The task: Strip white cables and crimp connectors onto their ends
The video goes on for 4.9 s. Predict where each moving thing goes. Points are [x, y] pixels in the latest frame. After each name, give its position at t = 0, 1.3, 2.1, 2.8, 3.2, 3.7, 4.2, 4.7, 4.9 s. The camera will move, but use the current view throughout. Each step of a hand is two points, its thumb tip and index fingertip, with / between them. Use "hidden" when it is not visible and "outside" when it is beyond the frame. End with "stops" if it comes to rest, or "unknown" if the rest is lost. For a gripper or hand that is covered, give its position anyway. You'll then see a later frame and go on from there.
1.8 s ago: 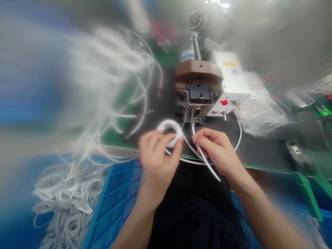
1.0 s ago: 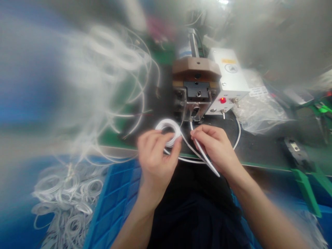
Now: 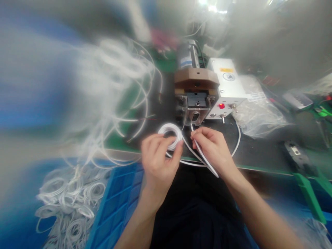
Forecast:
left hand: [179, 143]/[178, 140] [208, 172]/[212, 164] [212, 181]/[221, 180] [212, 177]/[218, 175] [212, 178]/[219, 175] [213, 180]/[222, 180] stops
right hand: [190, 133]/[193, 143] [213, 186]/[220, 207] [211, 183]/[207, 184] [212, 184]/[209, 192] stops

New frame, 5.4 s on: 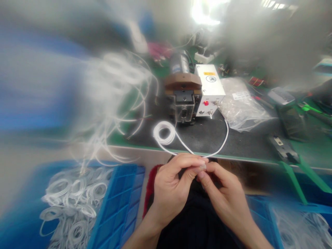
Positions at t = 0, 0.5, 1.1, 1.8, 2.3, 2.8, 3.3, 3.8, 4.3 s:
left hand: [199, 167]/[205, 165] [200, 168]/[204, 165] [206, 170]/[201, 162] [205, 169]/[201, 161] [206, 169]/[208, 160] [204, 168]/[207, 162] [209, 181]/[213, 177] stops
right hand: [199, 172]/[196, 178] [199, 174]/[196, 180] [205, 180]/[204, 192] [204, 181]/[203, 192] [204, 179]/[211, 196] [203, 181]/[211, 198] [205, 178]/[212, 191] stops

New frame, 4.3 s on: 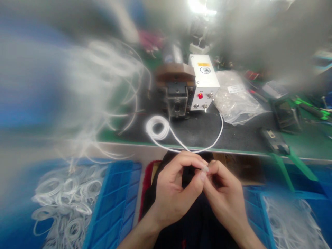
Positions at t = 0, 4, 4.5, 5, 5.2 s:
coiled white cable with exposed wires: hidden [128, 79] [132, 77] [137, 80] [144, 89]
left hand: [203, 173]/[205, 170] [103, 84]/[102, 82] [107, 76]/[105, 76] [126, 99]/[115, 87] [133, 113]/[124, 107]

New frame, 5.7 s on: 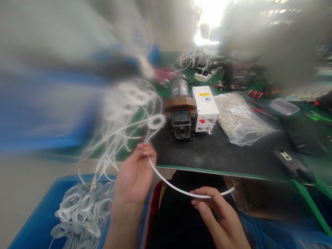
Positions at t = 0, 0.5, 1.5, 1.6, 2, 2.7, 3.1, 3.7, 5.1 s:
left hand: [148, 149]/[143, 146] [188, 197]/[192, 191] [211, 206]/[217, 205] [211, 206]/[217, 206] [212, 206]/[217, 210] [211, 204]/[217, 212] [212, 201]/[218, 206] [212, 201]/[219, 207] [212, 205]/[219, 210]
right hand: [197, 202]/[192, 196] [204, 210]/[191, 201] [219, 195]/[219, 201] [219, 194]/[219, 202] [220, 194]/[220, 203] [217, 193]/[220, 205] [223, 201]/[223, 200] [219, 202]/[220, 203] [227, 208]/[228, 217]

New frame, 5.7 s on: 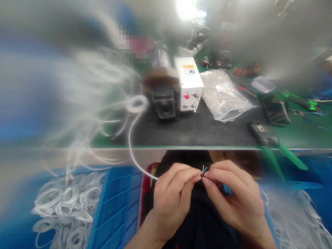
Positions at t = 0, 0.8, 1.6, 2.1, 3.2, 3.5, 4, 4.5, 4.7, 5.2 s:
left hand: [195, 174]/[202, 176] [192, 172]/[197, 174] [192, 174]/[198, 175] [192, 175]/[197, 175] [193, 175]/[199, 174] [193, 175]/[199, 174] [194, 174]/[200, 173] [193, 175]/[197, 175] [191, 173]/[195, 175] [189, 171]/[192, 177]
right hand: [206, 181]/[204, 180] [212, 166]/[203, 158] [208, 171]/[201, 168] [208, 173]/[202, 170] [206, 171]/[201, 165] [206, 171]/[202, 165] [208, 172]/[202, 166] [201, 172]/[203, 178] [198, 173]/[201, 181] [192, 176]/[196, 183]

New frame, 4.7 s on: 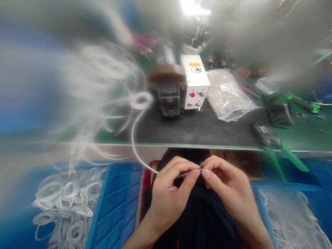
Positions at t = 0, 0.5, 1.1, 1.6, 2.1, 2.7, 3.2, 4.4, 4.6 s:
left hand: [195, 171]/[199, 172] [193, 169]/[196, 174] [182, 162]/[185, 169] [190, 167]/[192, 172] [193, 171]/[196, 176] [193, 170]/[196, 175] [194, 172]/[196, 176] stops
right hand: [202, 171]/[204, 178] [197, 173]/[200, 180] [192, 175]/[194, 184] [195, 170]/[196, 179] [202, 170]/[203, 177] [201, 170]/[204, 179] [200, 171]/[201, 172] [203, 169]/[205, 180] [201, 169]/[202, 179]

